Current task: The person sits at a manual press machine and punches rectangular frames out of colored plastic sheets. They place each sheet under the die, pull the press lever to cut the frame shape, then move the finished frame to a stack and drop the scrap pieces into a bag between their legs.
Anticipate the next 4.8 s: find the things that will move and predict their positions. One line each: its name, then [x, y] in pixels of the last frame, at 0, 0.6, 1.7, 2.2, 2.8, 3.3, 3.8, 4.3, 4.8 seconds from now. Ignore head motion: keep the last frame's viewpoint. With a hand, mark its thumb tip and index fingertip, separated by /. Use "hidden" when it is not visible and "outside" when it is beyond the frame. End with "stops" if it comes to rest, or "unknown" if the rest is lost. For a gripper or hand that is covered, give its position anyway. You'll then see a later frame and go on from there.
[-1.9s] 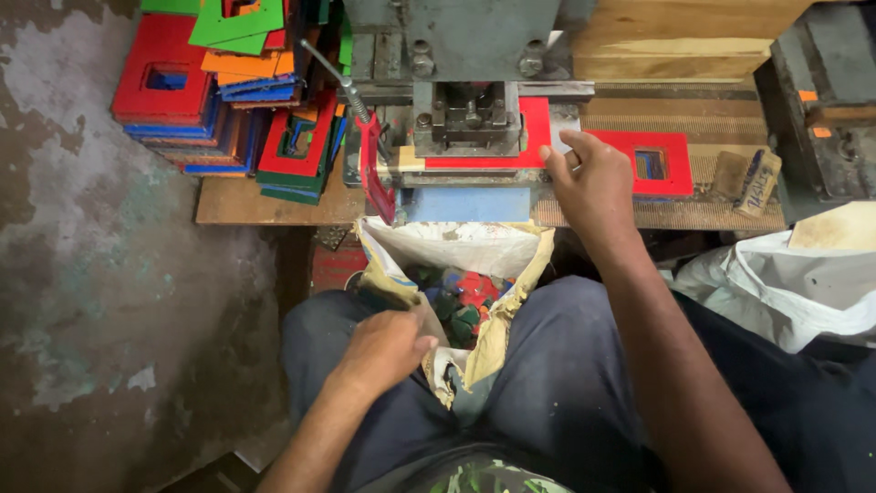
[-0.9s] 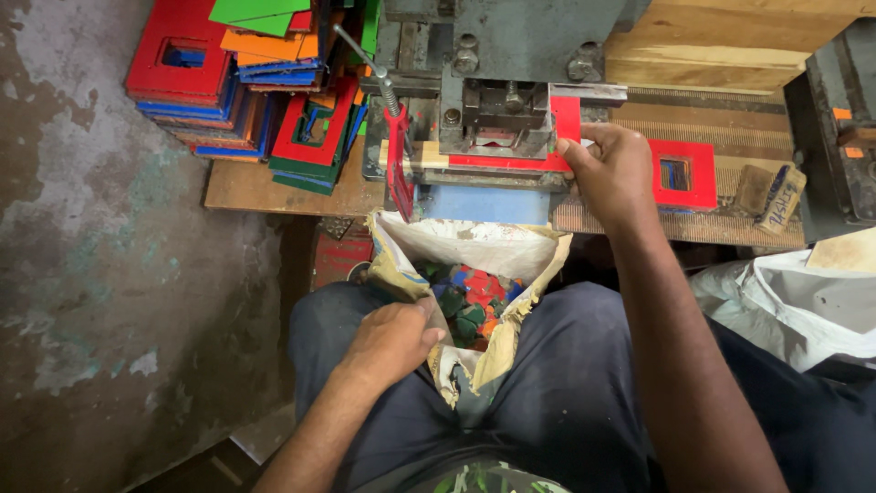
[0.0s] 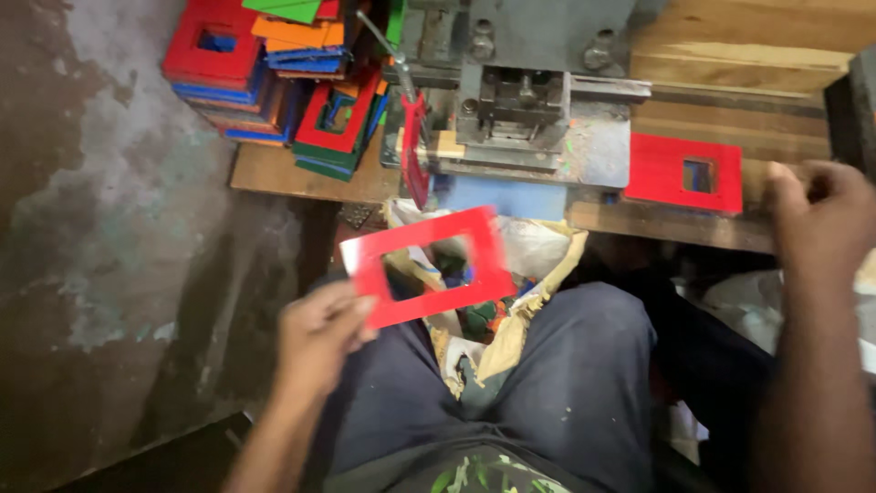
red plastic sheet with window: [428, 267] [328, 133] [337, 111] stops
red plastic sheet with window: [683, 173] [684, 172] [626, 132] [597, 131] [535, 128] stops
left hand: [366, 302]/[366, 292] [313, 169]/[311, 172] [553, 229]/[562, 154] [518, 222]/[530, 158] [476, 219]/[468, 152] [486, 223]/[468, 154] [480, 224]/[467, 155] [478, 304]/[472, 254] [445, 326]/[437, 301]
right hand: [766, 177]/[782, 179] [711, 187]/[742, 199] [674, 149]/[664, 141] [641, 177]/[652, 147] [577, 172]/[599, 139] [577, 172]/[599, 142] [577, 171]/[600, 142] [592, 152]/[603, 148] [583, 136]/[581, 145]

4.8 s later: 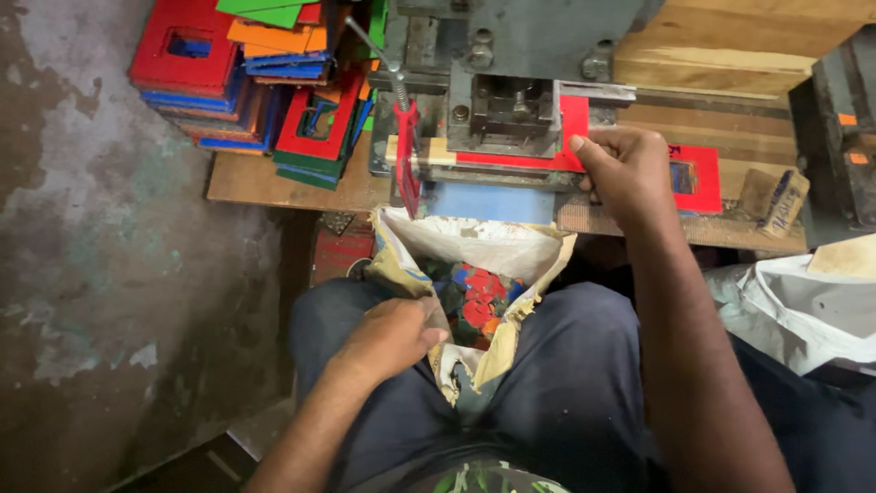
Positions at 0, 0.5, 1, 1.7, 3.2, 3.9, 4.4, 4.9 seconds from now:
red plastic sheet with window: [523, 136] [523, 136] [541, 154] [285, 247] [321, 116] stops
red plastic sheet with large handwriting: [672, 177] [672, 177] [672, 177] [672, 177] [612, 150] [587, 137] [521, 134] [521, 134]
left hand: [441, 335]/[432, 310] [440, 337]/[431, 308] [450, 311]/[438, 279] [234, 287]/[238, 291] [546, 243]/[560, 174] [511, 233]/[533, 164] [459, 232]/[464, 160] [480, 231]/[467, 162]
right hand: [575, 141]/[572, 150] [573, 140]/[571, 142] [599, 164]/[598, 162] [630, 216]/[637, 202] [671, 163]/[662, 162] [636, 180]/[650, 151] [572, 175]/[588, 145] [572, 177]/[589, 145]

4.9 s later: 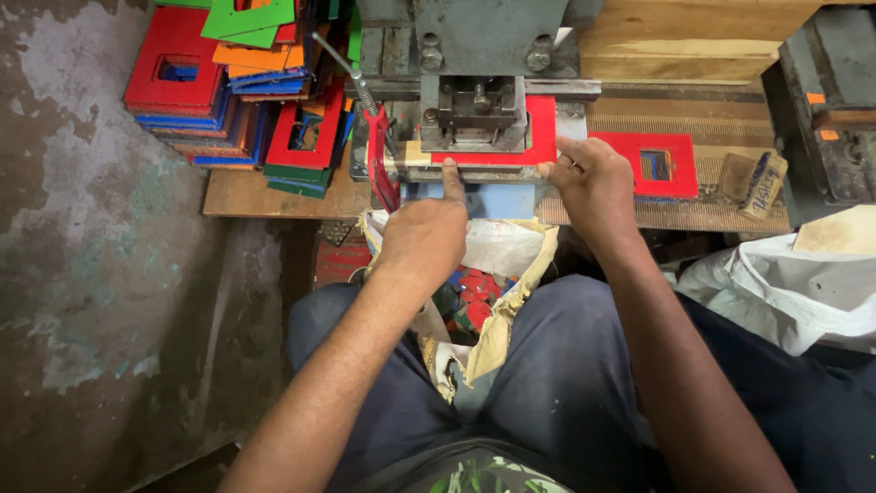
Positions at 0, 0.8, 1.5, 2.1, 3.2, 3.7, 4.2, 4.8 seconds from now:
red plastic sheet with large handwriting: [494, 133] [493, 134] [496, 133] [494, 132] [275, 266] [293, 153] [301, 133] [304, 128]
red plastic sheet with small handwritten mark: [643, 164] [643, 164] [643, 164] [643, 164] [642, 164] [645, 164] [687, 141] [573, 134]
left hand: [458, 226]/[441, 162] [454, 243]/[436, 179] [427, 313]/[417, 283] [432, 313]/[420, 285] [228, 308]/[235, 307] [279, 190]/[277, 197] [302, 151]/[289, 163] [512, 236]/[517, 165]
right hand: [543, 170]/[557, 138] [546, 162]/[563, 138] [541, 137]/[547, 121] [540, 135]/[543, 119] [664, 179]/[689, 178] [677, 172]/[696, 185] [744, 160]/[729, 169] [627, 147]/[621, 147]

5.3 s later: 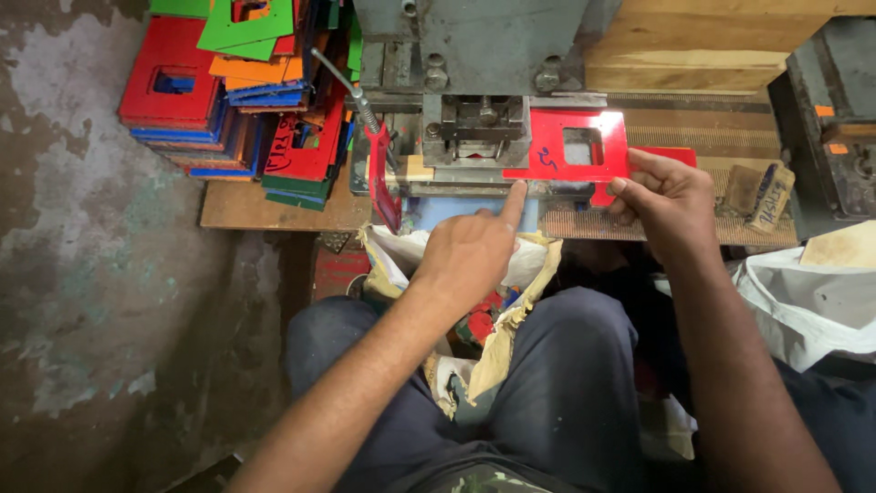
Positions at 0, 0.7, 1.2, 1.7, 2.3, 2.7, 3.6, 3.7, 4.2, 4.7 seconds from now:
red plastic sheet with small handwritten mark: [565, 145] [497, 148] [497, 147] [497, 147] [497, 146] [496, 145] [522, 162] [541, 187] [472, 270] [358, 291]
left hand: [513, 243]/[515, 179] [434, 250]/[437, 175] [446, 249]/[443, 177] [465, 244]/[445, 177] [436, 381]/[423, 378] [432, 373]/[423, 368] [431, 340]/[424, 321] [430, 329]/[426, 309] [412, 309]/[420, 307] [297, 338]/[306, 334]
right hand: [617, 181]/[619, 149] [544, 181]/[560, 152] [543, 181]/[563, 149] [544, 182]/[561, 151] [545, 186]/[573, 143] [549, 181]/[573, 143] [571, 173]/[575, 157] [592, 191]/[591, 170] [596, 244]/[592, 227] [677, 192]/[695, 193]

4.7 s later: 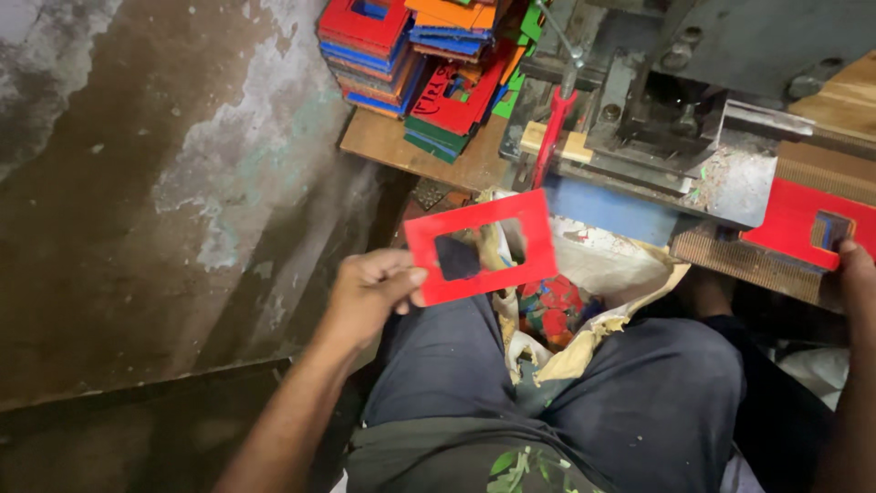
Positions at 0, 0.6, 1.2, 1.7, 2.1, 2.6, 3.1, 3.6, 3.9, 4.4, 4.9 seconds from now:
red plastic sheet with small handwritten mark: [480, 248] [435, 126] [459, 98] [460, 97] [460, 95] [460, 97] [459, 95] [465, 83] [468, 88] stops
red plastic sheet with window: [813, 227] [848, 235] [818, 205] [792, 203] [780, 206] [775, 207] [777, 208] [778, 208] [786, 194] [786, 175] [762, 174]
left hand: [420, 272]/[427, 271] [406, 163]/[407, 167] [446, 134]/[447, 142] [447, 133]/[451, 138] [442, 121]/[447, 137] [442, 125]/[444, 130] [436, 123]/[442, 125] [447, 97]/[451, 104] [463, 101]/[455, 135] [677, 259]/[714, 192] [657, 244]/[705, 186]
right hand: [842, 253]/[864, 261] outside outside outside/[851, 232] [861, 246]/[837, 231] [862, 246]/[836, 236] [863, 247]/[840, 237] [864, 248]/[842, 238] [871, 239]/[845, 224] [847, 216]/[825, 207] [822, 210]/[801, 201]

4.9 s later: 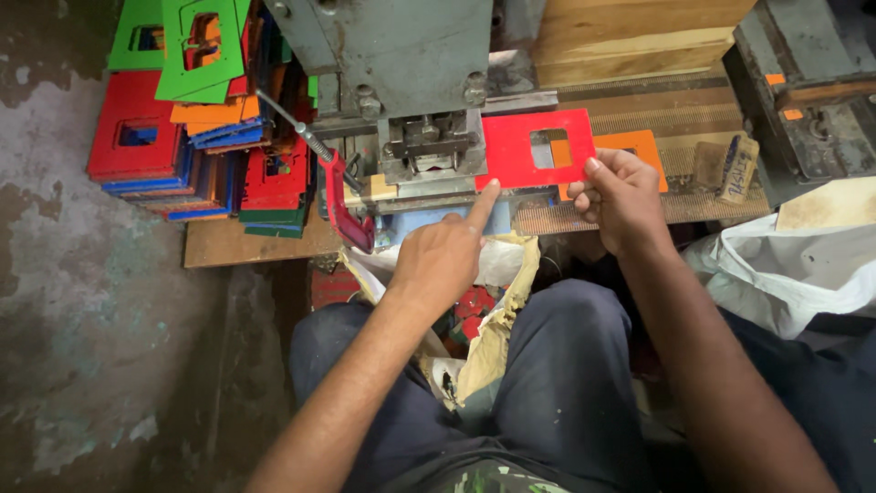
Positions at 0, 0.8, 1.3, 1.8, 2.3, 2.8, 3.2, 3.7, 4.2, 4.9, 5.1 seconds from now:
red plastic sheet with window: [537, 149] [536, 146] [538, 145] [538, 146] [528, 150] [525, 148] [488, 153] [453, 159] stops
left hand: [481, 243]/[490, 180] [491, 248]/[486, 175] [503, 243]/[486, 176] [507, 242]/[484, 175] [497, 240]/[483, 181] [495, 242]/[474, 185] [491, 255]/[431, 194] [466, 251]/[398, 195] [466, 250]/[400, 195] [464, 248]/[402, 195] [435, 243]/[409, 212]
right hand: [592, 159]/[579, 156] [578, 181]/[591, 144] [578, 179]/[593, 143] [577, 178]/[589, 141] [569, 180]/[579, 147] [569, 180]/[580, 150] [532, 184]/[545, 155] [500, 188]/[517, 164] stops

